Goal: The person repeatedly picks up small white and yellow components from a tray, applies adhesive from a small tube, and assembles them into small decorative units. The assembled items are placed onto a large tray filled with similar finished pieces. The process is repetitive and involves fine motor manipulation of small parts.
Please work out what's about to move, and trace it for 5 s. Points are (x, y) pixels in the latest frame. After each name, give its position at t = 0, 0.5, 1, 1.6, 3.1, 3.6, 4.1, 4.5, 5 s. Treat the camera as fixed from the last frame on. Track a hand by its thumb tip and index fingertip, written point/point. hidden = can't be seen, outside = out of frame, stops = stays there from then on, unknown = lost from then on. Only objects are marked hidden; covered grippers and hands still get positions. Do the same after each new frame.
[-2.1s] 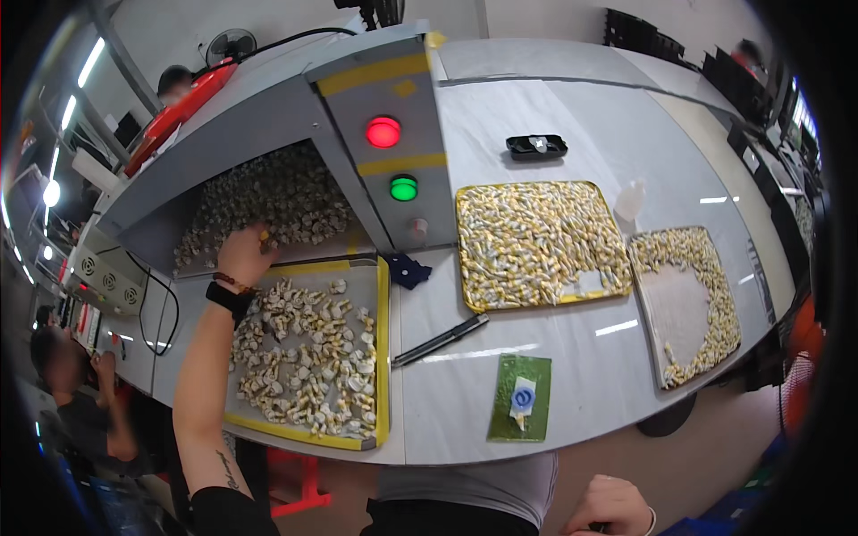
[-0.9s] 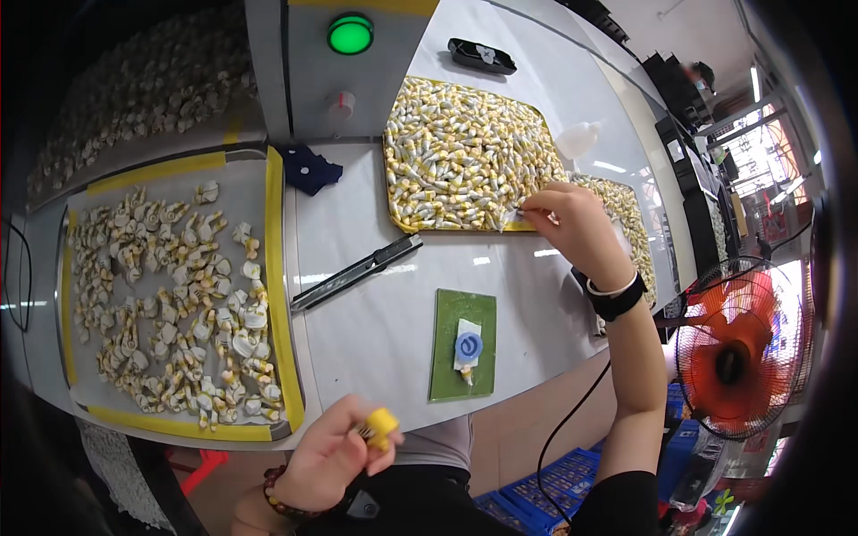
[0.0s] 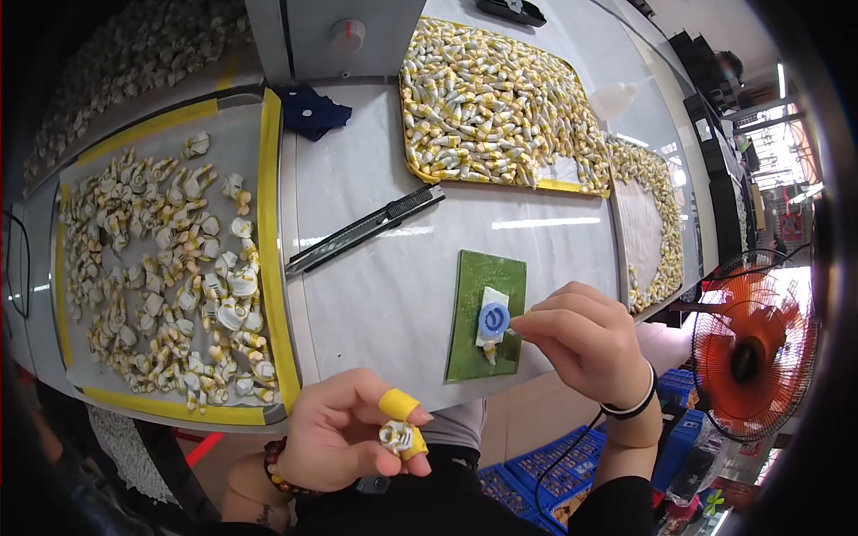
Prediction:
white and yellow figurine torso: (395, 435) (396, 441) (405, 441) (443, 457) (425, 471) (413, 472) (408, 482) (407, 486) (438, 481)
small white and yellow figurine arm: (513, 326) (514, 317) (503, 325) (458, 442) (443, 486) (430, 485) (426, 496) (424, 505) (463, 492)
small white and yellow figurine arm: hidden hidden hidden hidden hidden hidden (510, 323) (491, 334) (491, 448)
left hand: (375, 470)/(410, 412) (384, 466)/(401, 413) (372, 454)/(420, 421) (423, 444)/(452, 455) (440, 499)/(437, 446) (409, 502)/(438, 452) (405, 511)/(423, 465) (402, 509)/(419, 461) (450, 488)/(437, 459)
right hand: (533, 331)/(528, 326) (532, 319)/(527, 312) (529, 335)/(514, 325) (478, 427)/(475, 438) (668, 375)/(681, 367) (640, 264)/(642, 258) (535, 341)/(525, 323) (519, 345)/(509, 329) (496, 437)/(514, 435)

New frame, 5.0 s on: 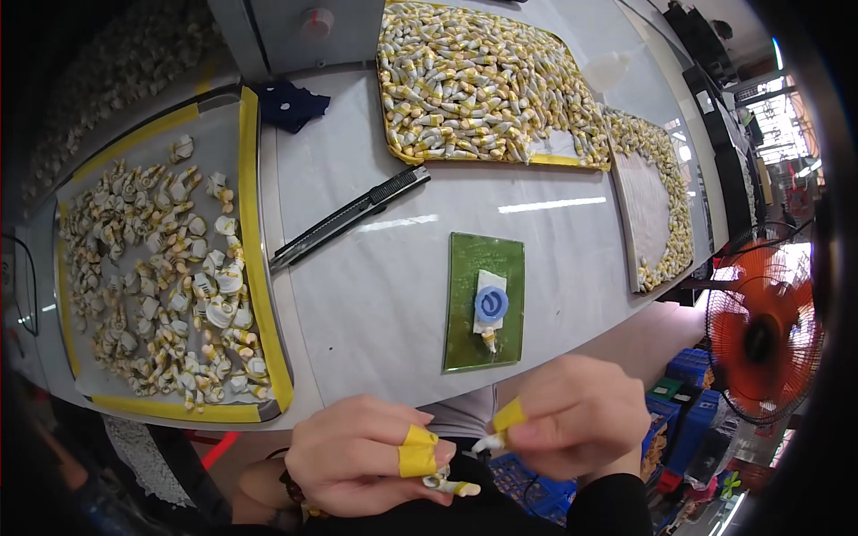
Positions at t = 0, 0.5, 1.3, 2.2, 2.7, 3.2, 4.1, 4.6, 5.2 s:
white and yellow figurine torso: (436, 478) (442, 481) (448, 486) (445, 462) (188, 381) hidden hidden hidden hidden
small white and yellow figurine arm: (463, 489) (468, 486) (467, 491) (451, 471) (211, 381) hidden hidden hidden hidden
small white and yellow figurine arm: (489, 444) (465, 466) (467, 469) (465, 479) (217, 388) hidden hidden hidden hidden
white and yellow figurine torso: hidden hidden hidden hidden hidden hidden (153, 98) (194, 195) (409, 443)
small white and yellow figurine arm: hidden hidden hidden hidden hidden hidden hidden (562, 137) (522, 293)
left hand: (450, 485)/(433, 455) (456, 482)/(441, 462) (460, 484)/(448, 464) (451, 477)/(451, 445) (215, 415)/(171, 359) (168, 93)/(159, 80) (159, 110)/(154, 95) outside (380, 457)/(428, 424)
right hand: (496, 431)/(513, 430) (468, 462)/(491, 458) (464, 462)/(500, 463) (472, 470)/(466, 456) (492, 468)/(511, 440) (569, 396)/(582, 386) (600, 362)/(616, 360) (568, 136)/(574, 133) (557, 306)/(533, 298)

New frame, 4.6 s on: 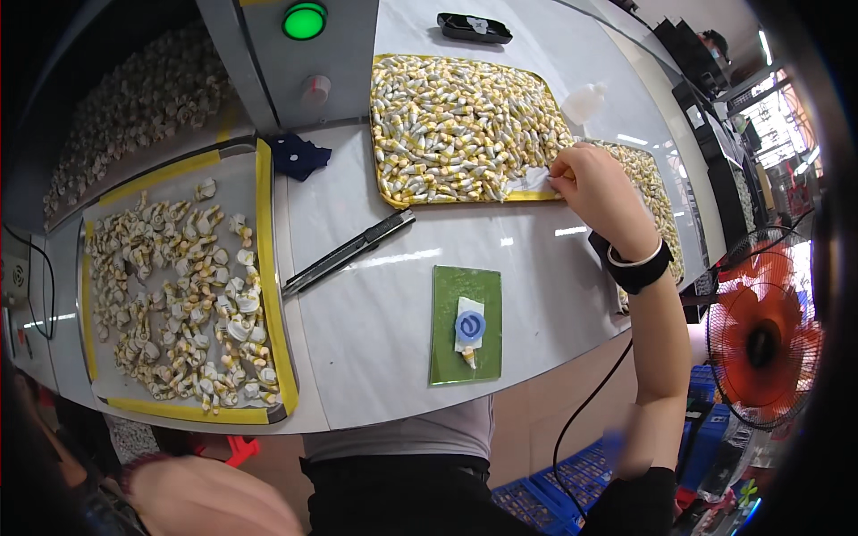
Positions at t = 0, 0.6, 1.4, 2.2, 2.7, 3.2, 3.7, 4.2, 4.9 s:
white and yellow figurine torso: (240, 223) (402, 429) (397, 418) (446, 436) (450, 439) (458, 438) (396, 418) (401, 417) (399, 426)
small white and yellow figurine arm: (550, 180) (503, 314) (498, 328) (450, 423) (447, 428) (473, 441) (441, 437) (410, 432) (415, 440)
small white and yellow figurine arm: hidden hidden hidden hidden hidden hidden (657, 285) (639, 277) (477, 325)
left hand: outside (376, 434)/(420, 418) (364, 417)/(418, 410) (425, 424)/(454, 437) (435, 434)/(453, 435) (454, 455)/(455, 419) (377, 444)/(405, 398) (399, 442)/(399, 397) (400, 453)/(404, 404)
right hand: (555, 178)/(561, 175) (535, 325)/(511, 317) (526, 332)/(512, 322) (475, 419)/(463, 410) (466, 429)/(453, 424) (485, 440)/(481, 434) (657, 286)/(658, 270) (644, 267)/(646, 265) (502, 341)/(496, 323)

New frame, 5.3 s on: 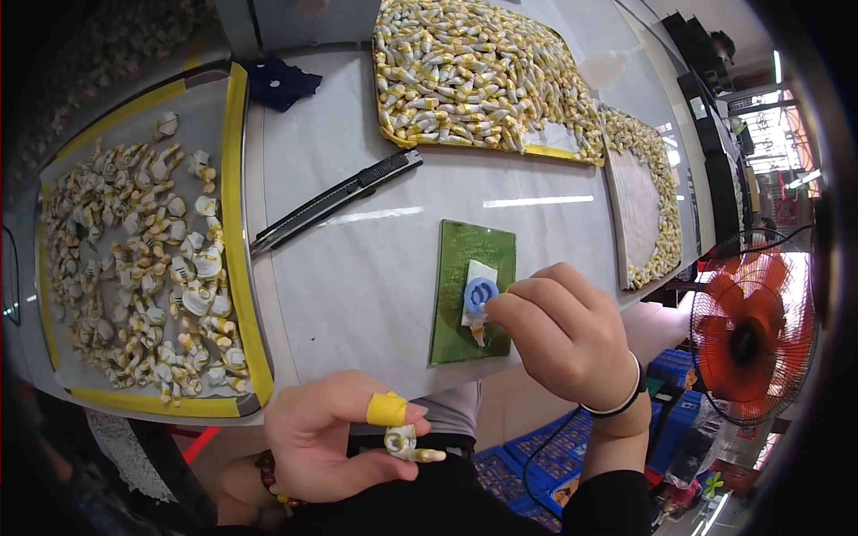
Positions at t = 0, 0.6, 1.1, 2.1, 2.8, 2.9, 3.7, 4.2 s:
white and yellow figurine torso: (399, 441) (430, 473) (435, 483) (437, 458) hidden hidden hidden hidden
small white and yellow figurine arm: (426, 456) (456, 484) (462, 490) (448, 462) hidden hidden hidden hidden
small white and yellow figurine arm: (485, 318) (452, 461) (456, 469) (460, 474) hidden hidden hidden hidden
left hand: (426, 486)/(402, 407) (436, 472)/(427, 459) (447, 484)/(432, 461) (435, 470)/(436, 444) (130, 63)/(123, 50) (134, 61)/(125, 47) unknown
right hand: (511, 321)/(509, 304) (447, 454)/(471, 455) (448, 457)/(479, 458) (452, 467)/(455, 451) (520, 420)/(537, 406) (522, 415)/(539, 403) (591, 148)/(599, 144) (599, 142)/(599, 134)

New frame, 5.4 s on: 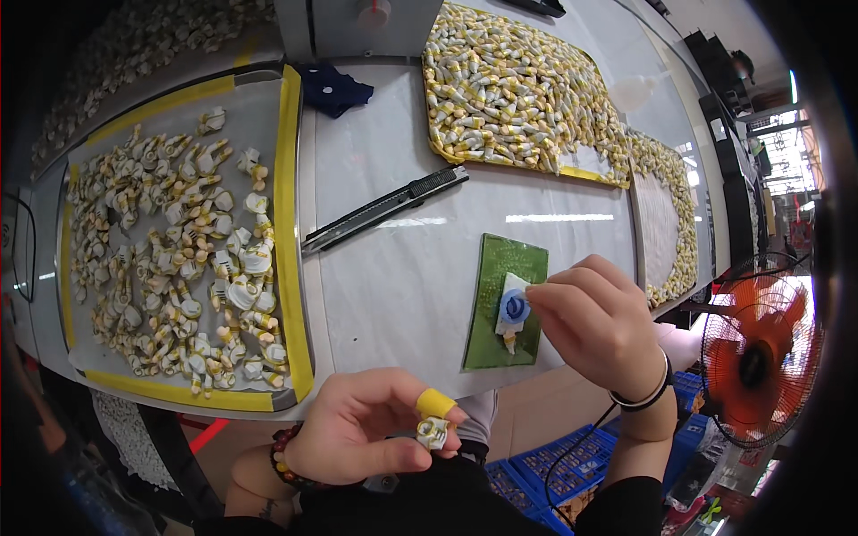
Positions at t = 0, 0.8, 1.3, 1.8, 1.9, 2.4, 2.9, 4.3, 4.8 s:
white and yellow figurine torso: (432, 433) (440, 426) (444, 427) (469, 435) (472, 440) (473, 448) (482, 447) (419, 450) (428, 457)
small white and yellow figurine arm: (523, 293) (521, 304) (524, 307) (514, 420) (498, 432) (479, 434) (506, 453) (432, 464) (448, 472)
small white and yellow figurine arm: hidden hidden hidden hidden hidden hidden hidden (667, 259) (596, 296)
left hand: (427, 460)/(442, 414) (426, 442)/(449, 408) (436, 440)/(454, 410) (454, 434)/(477, 426) (454, 437)/(480, 433) (457, 440)/(476, 442) (477, 482)/(482, 430) (420, 481)/(419, 420) (422, 492)/(439, 435)
right hand: (547, 314)/(543, 294) (544, 330)/(539, 304) (545, 332)/(542, 303) (536, 400)/(533, 392) (526, 415)/(522, 407) (503, 426)/(491, 433) (518, 438)/(516, 431) (673, 263)/(671, 247) (607, 307)/(613, 286)

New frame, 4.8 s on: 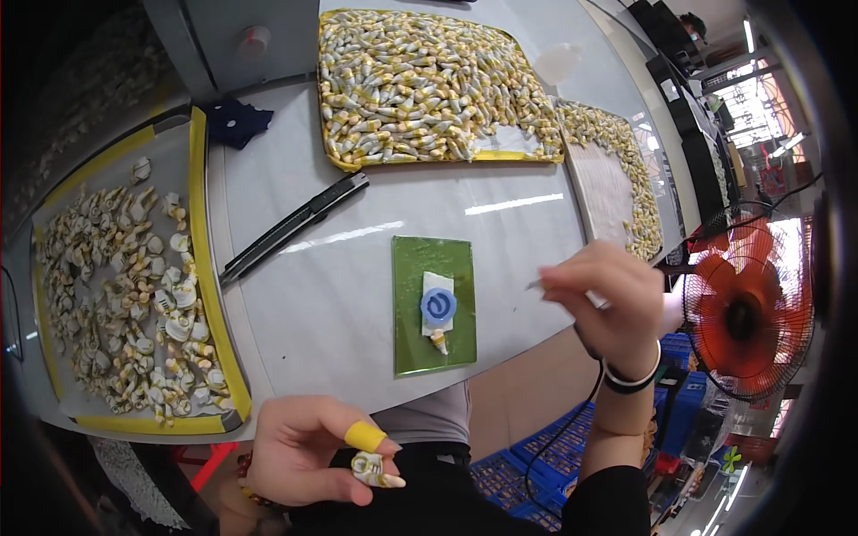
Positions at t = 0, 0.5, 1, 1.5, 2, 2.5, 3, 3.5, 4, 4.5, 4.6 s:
white and yellow figurine torso: (367, 468) (353, 466) (402, 475) (411, 483) (413, 454) (415, 455) (260, 444) hidden hidden hidden hidden
small white and yellow figurine arm: (390, 481) (375, 481) (430, 484) (439, 487) (438, 465) (421, 462) (280, 458) hidden hidden hidden hidden
small white and yellow figurine arm: (536, 283) (440, 308) (438, 459) (426, 469) (430, 442) (433, 474) (287, 461) hidden hidden hidden hidden
left hand: (367, 502)/(375, 445) (357, 499)/(358, 442) (419, 495)/(396, 455) (425, 488)/(406, 466) (431, 445)/(406, 417) (422, 474)/(425, 445) (251, 441)/(249, 426) (128, 111)/(131, 76) (71, 313)/(100, 299) (340, 511)/(359, 483) (333, 510)/(365, 476)
right hand: (551, 292)/(551, 270) (476, 322)/(460, 306) (442, 454)/(461, 455) (428, 466)/(446, 460) (428, 455)/(448, 439) (433, 474)/(434, 455) (436, 485)/(435, 454) (472, 443)/(475, 427) (589, 252)/(598, 231) (538, 131)/(534, 128) (541, 130)/(538, 129)

